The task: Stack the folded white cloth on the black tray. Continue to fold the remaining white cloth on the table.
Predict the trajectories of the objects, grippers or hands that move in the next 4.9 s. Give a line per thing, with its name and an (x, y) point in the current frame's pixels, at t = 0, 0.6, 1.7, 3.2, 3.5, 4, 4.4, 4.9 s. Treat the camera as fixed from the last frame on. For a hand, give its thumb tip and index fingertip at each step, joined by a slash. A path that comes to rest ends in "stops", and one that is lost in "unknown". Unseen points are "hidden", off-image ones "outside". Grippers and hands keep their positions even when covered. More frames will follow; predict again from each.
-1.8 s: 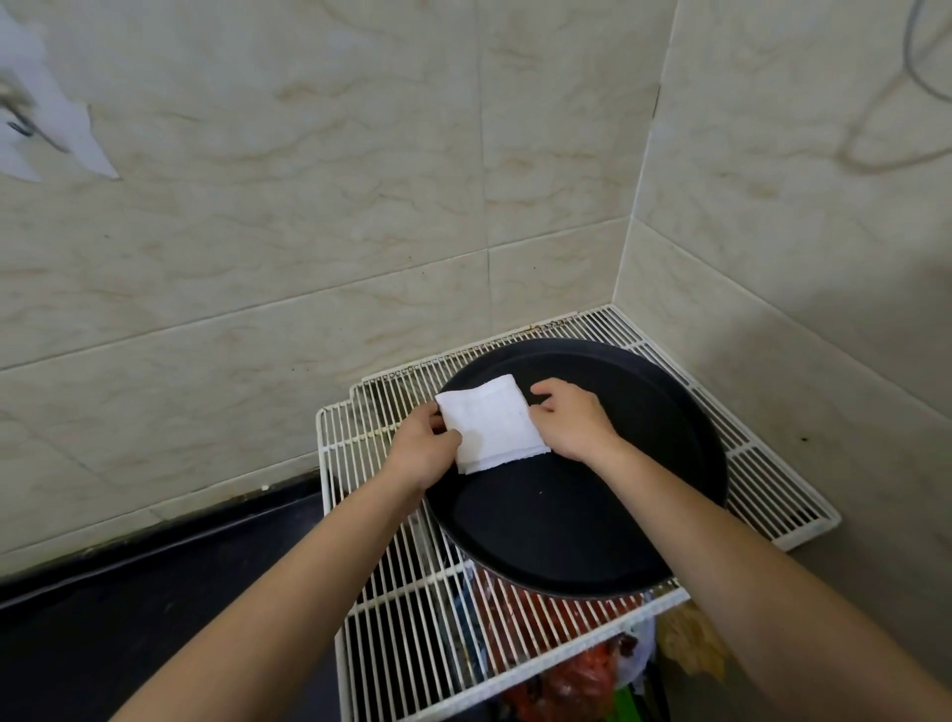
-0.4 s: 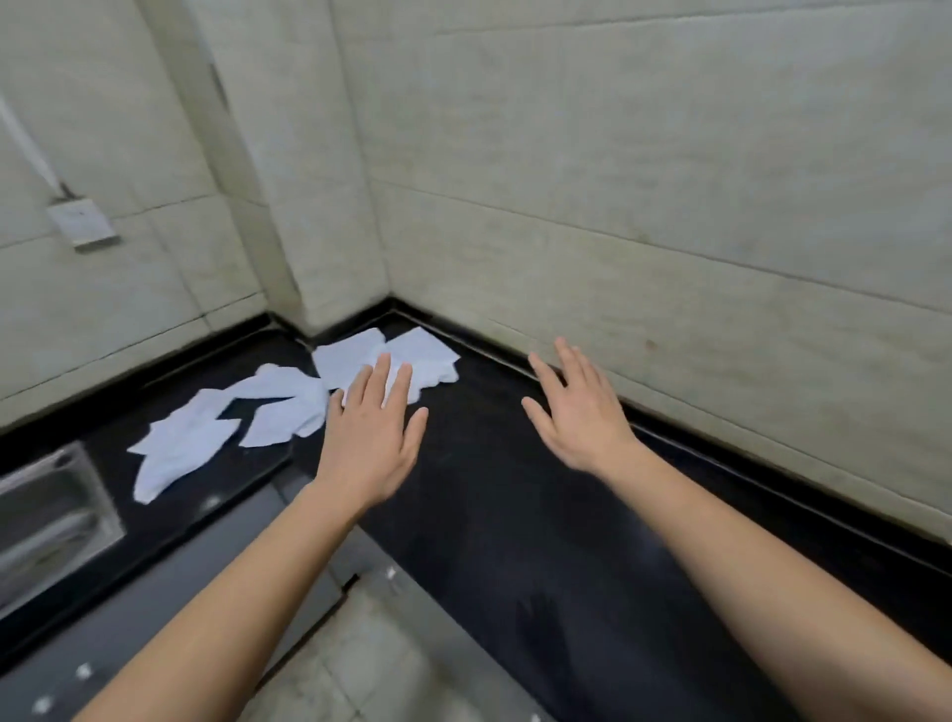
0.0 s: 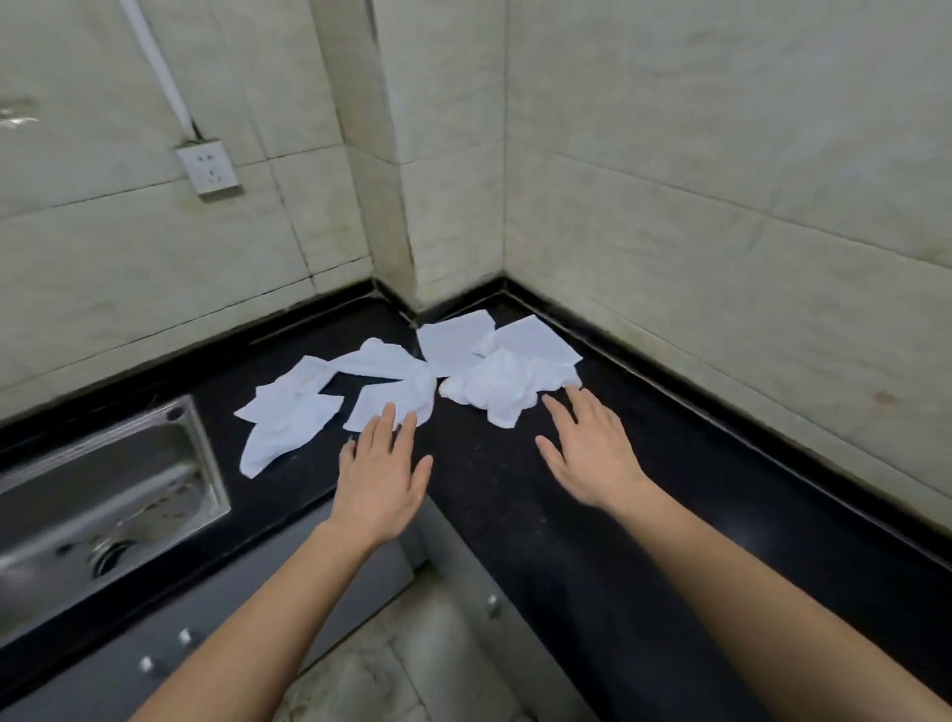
white cloth: (287, 432) (287, 432) (330, 346) (512, 472) (574, 384) (513, 500) (514, 498) (530, 490)
left hand: (428, 454)/(408, 411) (295, 424)/(285, 418) (299, 339)/(296, 335) (528, 423)/(534, 424) (533, 342)/(537, 342) (430, 489)/(441, 492) (448, 479)/(457, 479) (507, 436)/(506, 432)
right hand: (541, 433)/(552, 392) (378, 376)/(373, 350) (359, 327)/(368, 322) (582, 504)/(578, 498) (625, 406)/(625, 402) (515, 575)/(518, 578) (534, 561)/(537, 560) (592, 510)/(595, 507)

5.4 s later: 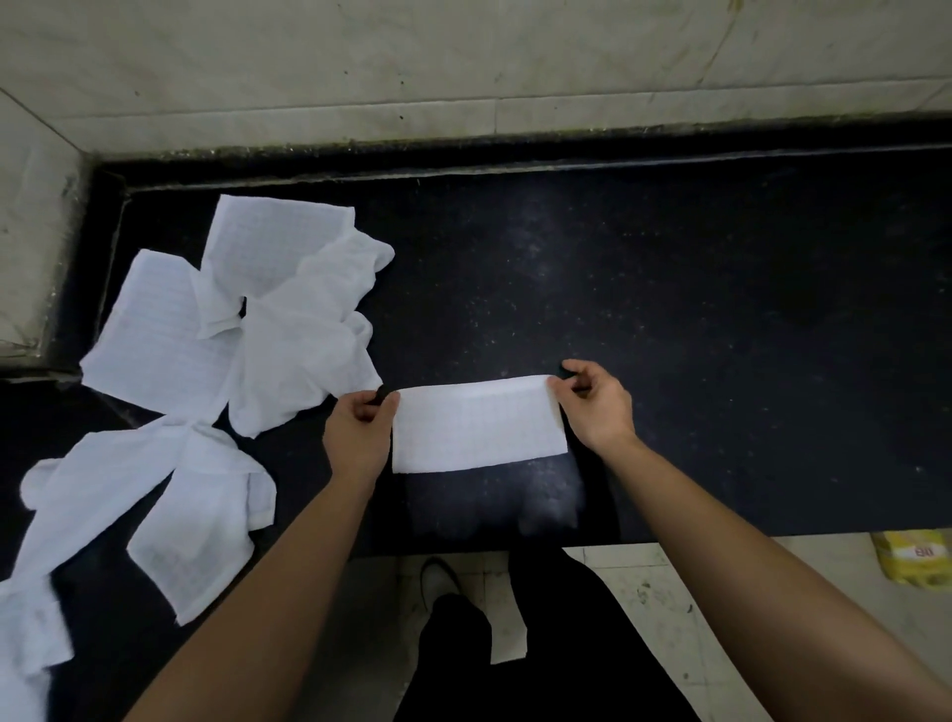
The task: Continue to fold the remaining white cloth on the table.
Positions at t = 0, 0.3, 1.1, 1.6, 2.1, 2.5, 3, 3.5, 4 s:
white cloth: (478, 424) (476, 425) (474, 435) (473, 432) (479, 428) (486, 430) (427, 435) stops
left hand: (391, 394)/(379, 399) (394, 446)/(394, 464) (402, 448)/(389, 424) (447, 437)/(444, 397) (477, 455)/(463, 394) (482, 452)/(470, 395) (343, 417)/(365, 417) (361, 422)/(364, 409) (396, 448)/(384, 404)
right hand: (556, 376)/(562, 366) (558, 427)/(561, 446) (554, 423)/(561, 402) (501, 431)/(513, 386) (539, 432)/(568, 429) (537, 421)/(553, 425) (432, 412)/(439, 396) (452, 434)/(446, 418) (446, 447)/(460, 390)

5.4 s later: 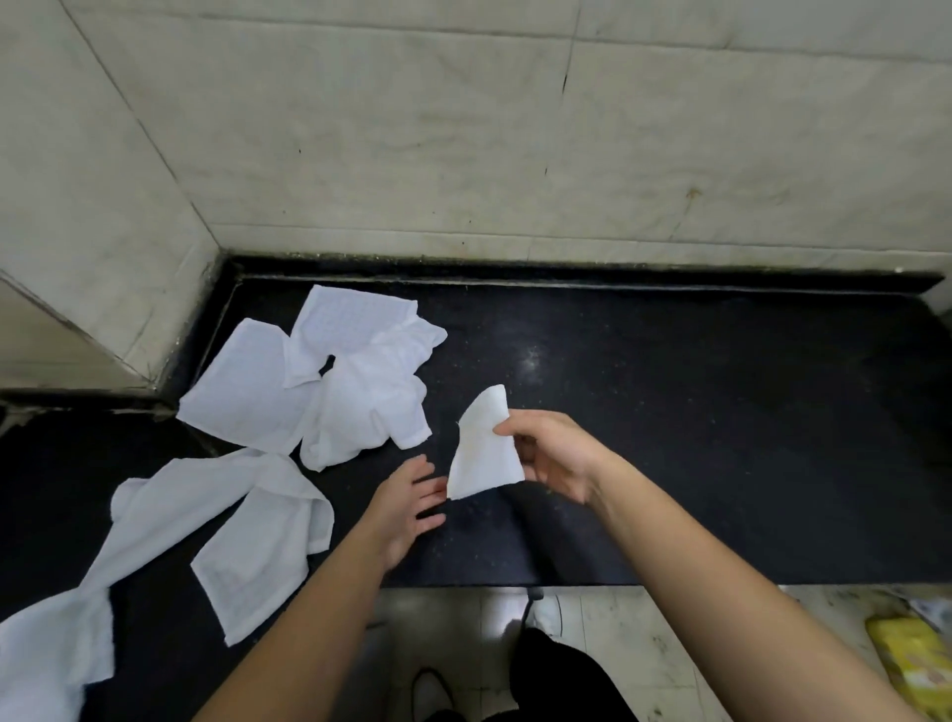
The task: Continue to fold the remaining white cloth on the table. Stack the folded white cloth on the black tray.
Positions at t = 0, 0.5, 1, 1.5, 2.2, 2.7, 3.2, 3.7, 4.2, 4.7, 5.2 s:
white cloth: (485, 444) (576, 507) (949, 584) outside outside outside outside outside outside outside hidden
left hand: (424, 458)/(437, 469) (540, 454)/(559, 466) (899, 544)/(889, 527) outside outside outside outside outside outside outside outside
right hand: (498, 433)/(483, 425) (621, 498)/(602, 494) outside outside outside outside outside outside outside outside outside

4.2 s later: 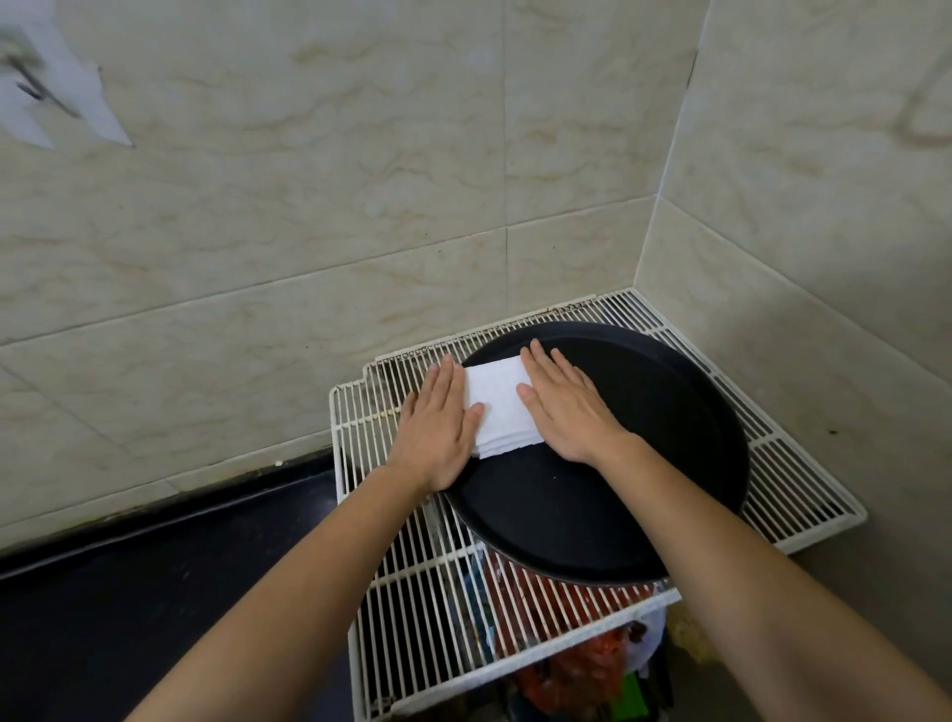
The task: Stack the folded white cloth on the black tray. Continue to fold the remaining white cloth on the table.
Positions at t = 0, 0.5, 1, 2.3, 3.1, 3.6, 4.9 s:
white cloth: (498, 402) (488, 420) hidden hidden hidden hidden hidden
left hand: (477, 401)/(455, 362) (78, 455)/(3, 398) unknown
right hand: (524, 384)/(526, 348) (250, 372)/(263, 292) outside unknown

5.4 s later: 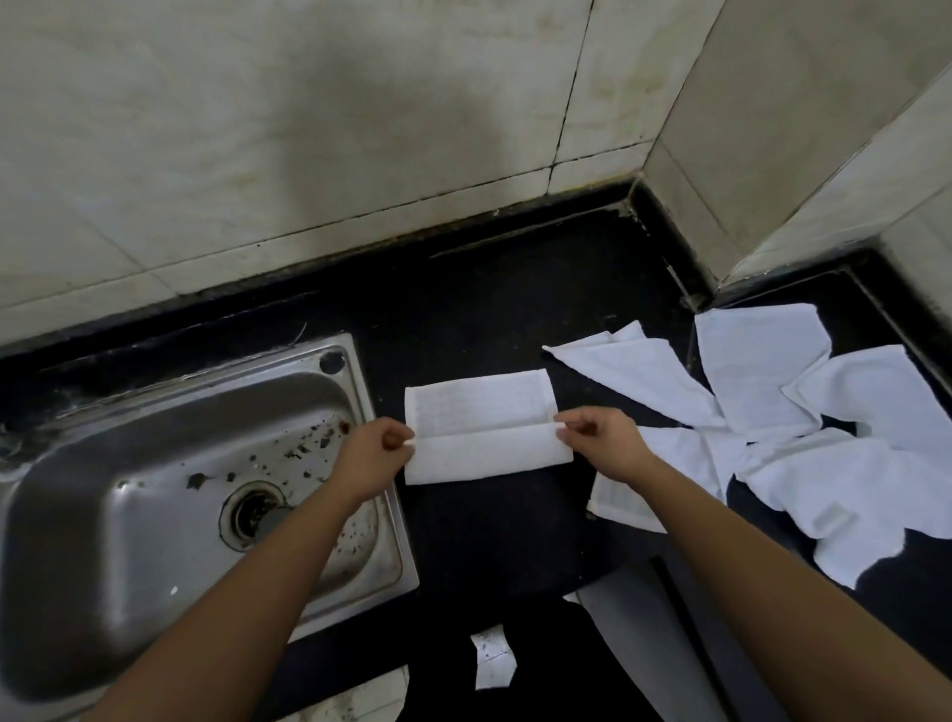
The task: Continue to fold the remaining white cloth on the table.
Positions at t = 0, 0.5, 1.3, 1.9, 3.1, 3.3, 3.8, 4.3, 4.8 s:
white cloth: (485, 427) (480, 410) (476, 411) (491, 407) (439, 417) (444, 418) stops
left hand: (409, 445)/(410, 433) (401, 386)/(397, 380) (452, 412)/(435, 376) (489, 421)/(472, 372) (367, 398)/(388, 417) (362, 395)/(389, 416) (416, 414)/(396, 398) (416, 432)/(406, 399) (428, 452)/(399, 404)
right hand: (560, 432)/(556, 420) (542, 372)/(544, 368) (494, 412)/(499, 369) (544, 402)/(566, 399) (442, 405)/(447, 391) (418, 423)/(424, 410) (479, 410)/(481, 385) (466, 417)/(480, 373) (459, 410)/(471, 407)

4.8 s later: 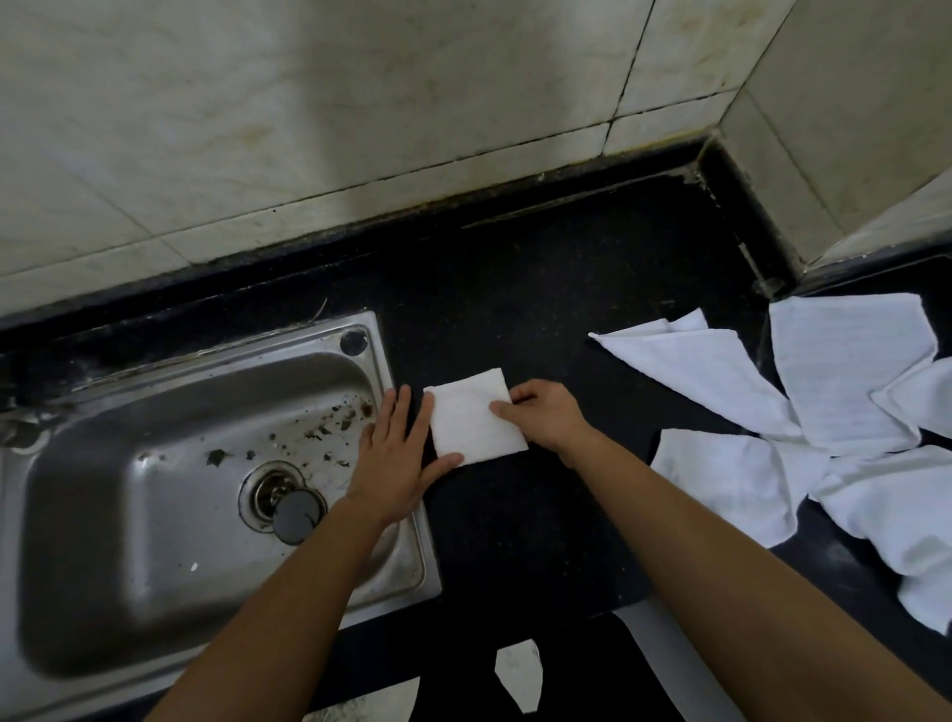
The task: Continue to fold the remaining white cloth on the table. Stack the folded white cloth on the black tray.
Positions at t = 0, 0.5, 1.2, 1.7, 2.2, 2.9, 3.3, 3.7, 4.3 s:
white cloth: (474, 418) (479, 414) (553, 471) outside hidden hidden hidden hidden hidden
left hand: (455, 450)/(424, 393) (422, 415)/(386, 390) (487, 380)/(525, 417) (763, 530)/(757, 547) outside unknown
right hand: (491, 403)/(503, 400) (492, 393)/(495, 385) (599, 452)/(583, 444) outside/(840, 649) unknown

